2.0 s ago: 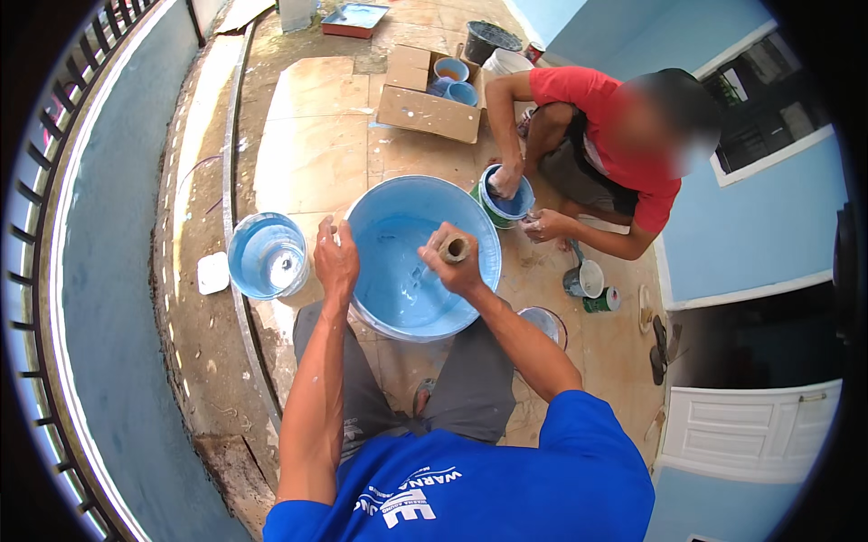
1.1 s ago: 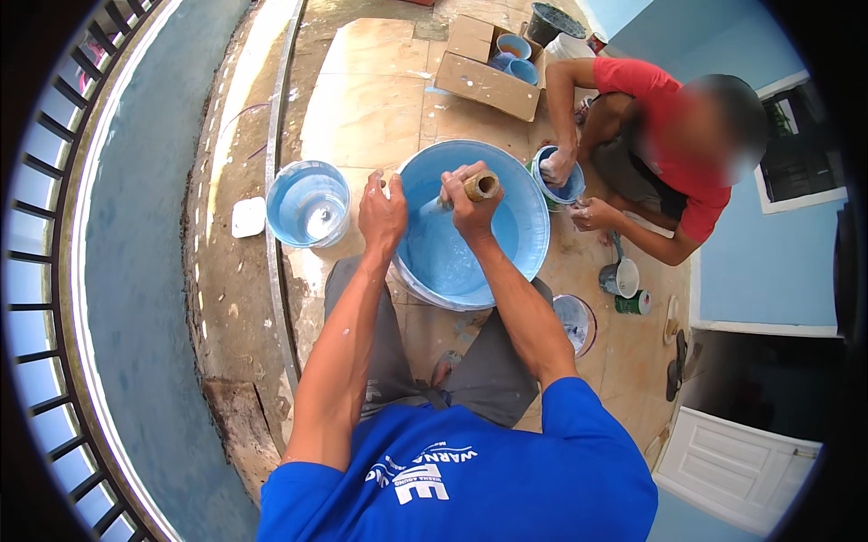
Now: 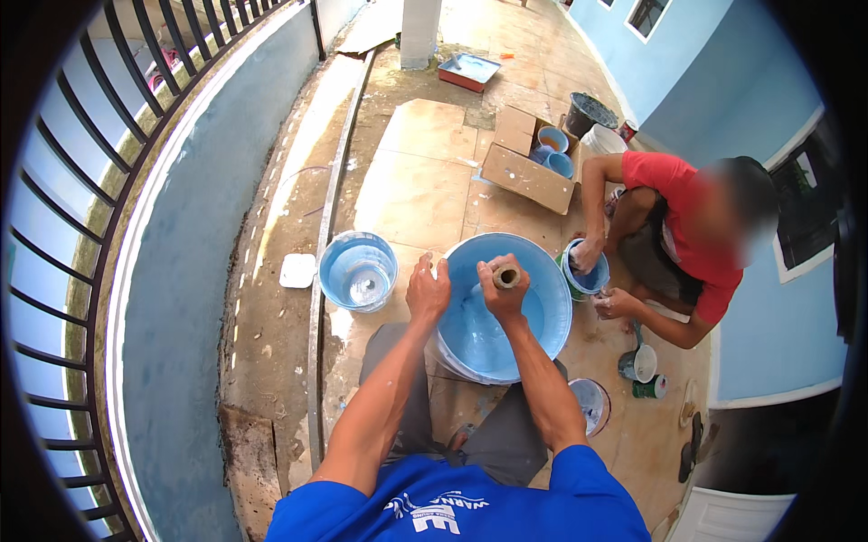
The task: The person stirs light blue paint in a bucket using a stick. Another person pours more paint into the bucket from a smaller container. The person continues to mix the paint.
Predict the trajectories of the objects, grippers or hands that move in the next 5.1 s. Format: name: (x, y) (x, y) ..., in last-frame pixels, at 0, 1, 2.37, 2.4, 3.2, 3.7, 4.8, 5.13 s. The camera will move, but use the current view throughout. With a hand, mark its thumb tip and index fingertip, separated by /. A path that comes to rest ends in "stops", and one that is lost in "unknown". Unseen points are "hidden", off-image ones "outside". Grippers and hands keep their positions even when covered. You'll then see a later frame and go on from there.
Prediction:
bamboo stirring stick: (499, 280) (491, 278) (514, 299) (511, 303) (499, 279) (511, 276) (497, 300) (497, 298)
right hand: (481, 261)/(492, 270) (483, 256)/(493, 267) (500, 267)/(510, 279) (499, 269)/(510, 282) (488, 259)/(497, 271) (494, 257)/(503, 269) stops

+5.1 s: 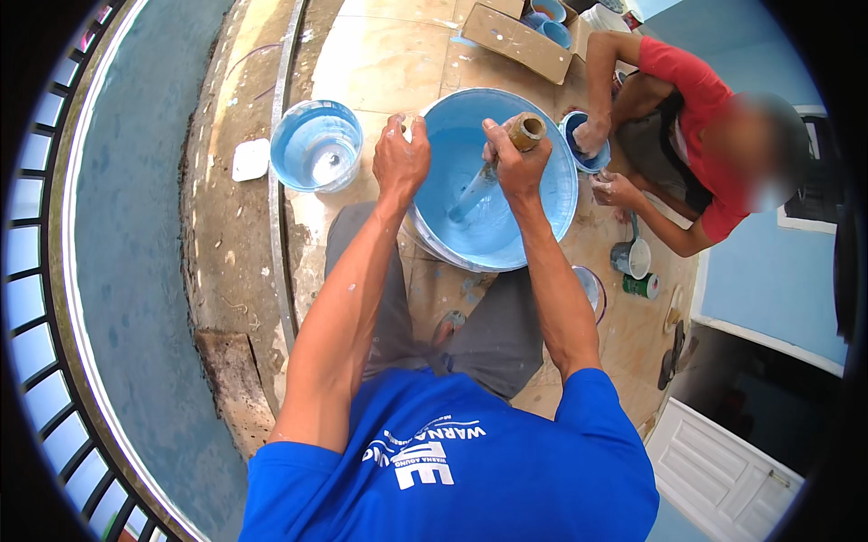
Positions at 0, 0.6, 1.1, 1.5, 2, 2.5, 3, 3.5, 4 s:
bamboo stirring stick: (491, 169) (497, 198) (519, 219) (520, 186) (525, 180) (504, 229) (507, 176) (518, 225) (485, 181)
right hand: (490, 124)/(503, 137) (508, 158)/(521, 173) (523, 196)/(536, 207) (530, 143)/(541, 155) (510, 161)/(525, 172) (507, 207)/(520, 217) (494, 154)/(507, 169) (531, 207)/(543, 216) (484, 167)/(494, 179)

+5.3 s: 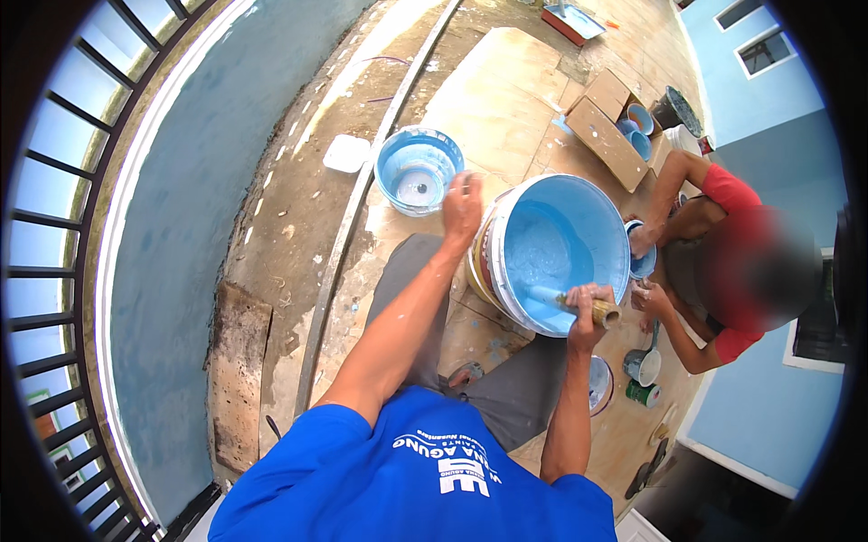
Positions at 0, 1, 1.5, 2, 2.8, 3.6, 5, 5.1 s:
bamboo stirring stick: (567, 302) (592, 272) (560, 298) (586, 252) (589, 276) (563, 275) (575, 257) (575, 276)
small white pail coated with light blue paint: (419, 171) (511, 73) (473, 108) (452, 156) (451, 147) stops
left hand: (475, 176)/(469, 171) (476, 100)/(466, 105) (455, 134)/(450, 136) (437, 181)/(434, 181) (437, 170)/(428, 173) (519, 177)/(508, 179) (527, 181)/(512, 187) (525, 181)/(510, 188)
right hand: (581, 288)/(588, 299) (606, 254)/(608, 268) (553, 282)/(558, 296) (601, 236)/(603, 248) (592, 250)/(593, 267) (553, 253)/(559, 268) (567, 244)/(577, 257) (563, 263)/(573, 275)

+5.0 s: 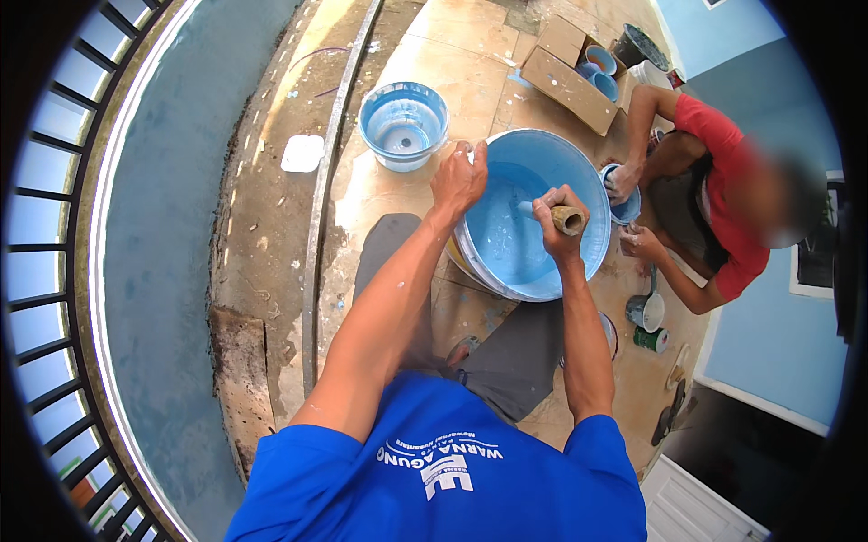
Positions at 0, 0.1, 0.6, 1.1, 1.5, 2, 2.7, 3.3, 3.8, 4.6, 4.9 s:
bamboo stirring stick: (547, 214) (550, 234) (533, 202) (538, 247) (561, 217) (559, 256) (530, 209) (569, 214) (543, 245) (556, 252) (566, 229)
right hand: (535, 202)/(548, 213) (535, 223)/(547, 233) (540, 178)/(549, 191) (542, 235)/(552, 245) (566, 194)/(577, 207) (552, 243)/(565, 255) (537, 190)/(543, 204) (572, 191)/(582, 204) (515, 232)/(531, 244) (561, 242)/(570, 255) (576, 197)/(582, 208)

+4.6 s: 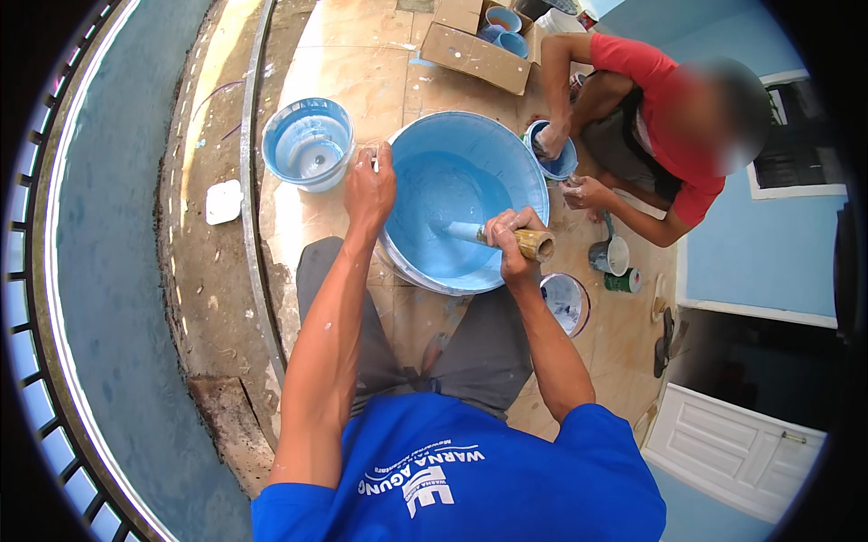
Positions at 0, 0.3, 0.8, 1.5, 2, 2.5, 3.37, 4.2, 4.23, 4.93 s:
bamboo stirring stick: (494, 236) (499, 207) (489, 173) (439, 223) (476, 242) (494, 202) (514, 228) (491, 267) (493, 269) (459, 215)
right hand: (497, 223)/(510, 234) (501, 171)/(512, 181) (474, 152)/(486, 164) (410, 213)/(429, 221) (482, 233)/(495, 243) (504, 179)/(517, 190) (524, 212)/(538, 219) (487, 267)/(502, 271) (489, 264)/(503, 268) (449, 204)/(463, 214)

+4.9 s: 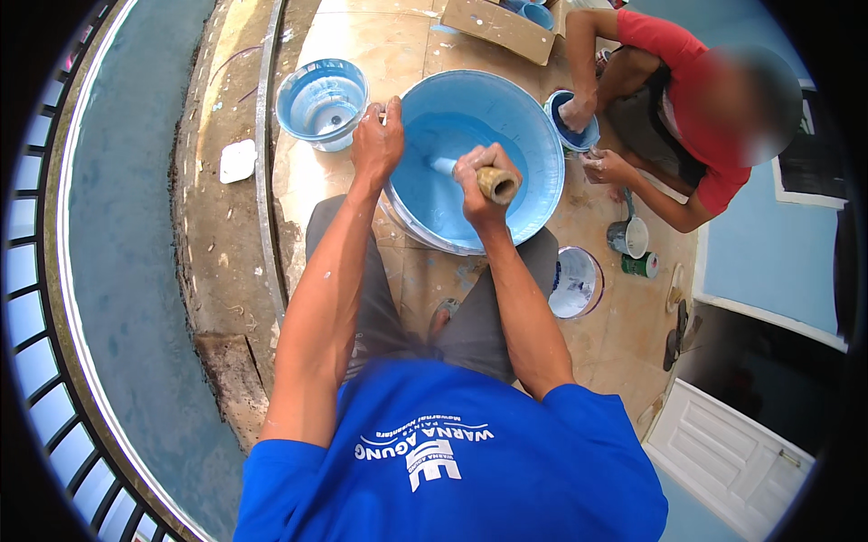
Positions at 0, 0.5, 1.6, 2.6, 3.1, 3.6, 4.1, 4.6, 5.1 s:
bamboo stirring stick: (469, 175) (513, 212) (508, 187) (507, 193) (488, 169) (513, 211) (492, 165) (524, 216) (488, 151)
right hand: (460, 163)/(474, 174) (515, 197)/(527, 201) (513, 167)/(528, 176) (505, 170)/(518, 182) (473, 154)/(487, 165) (509, 198)/(522, 207) (475, 154)/(491, 166) (522, 199)/(537, 208) (460, 145)/(477, 154)

